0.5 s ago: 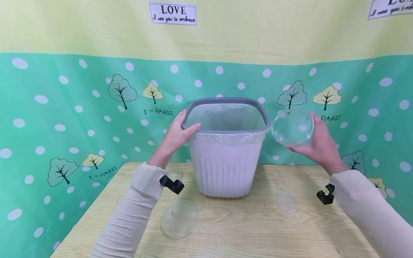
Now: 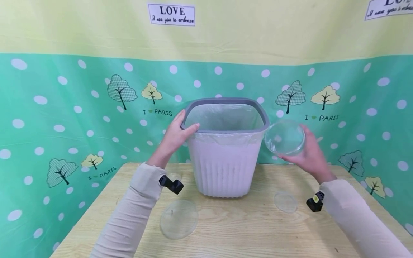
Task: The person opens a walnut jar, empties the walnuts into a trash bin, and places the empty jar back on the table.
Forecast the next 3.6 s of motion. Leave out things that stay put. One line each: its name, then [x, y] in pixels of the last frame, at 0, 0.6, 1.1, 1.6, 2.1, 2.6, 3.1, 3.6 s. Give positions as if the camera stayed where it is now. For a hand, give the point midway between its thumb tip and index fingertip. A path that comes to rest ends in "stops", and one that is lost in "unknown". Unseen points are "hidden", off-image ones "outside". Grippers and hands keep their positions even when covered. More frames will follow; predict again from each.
clear plastic jar: [285, 138] [278, 148] [276, 154] [276, 159] [276, 164] [276, 169] stops
right hand: [286, 141] [281, 151] [280, 156] [280, 160] [282, 164] [282, 168] [283, 170] [284, 171]

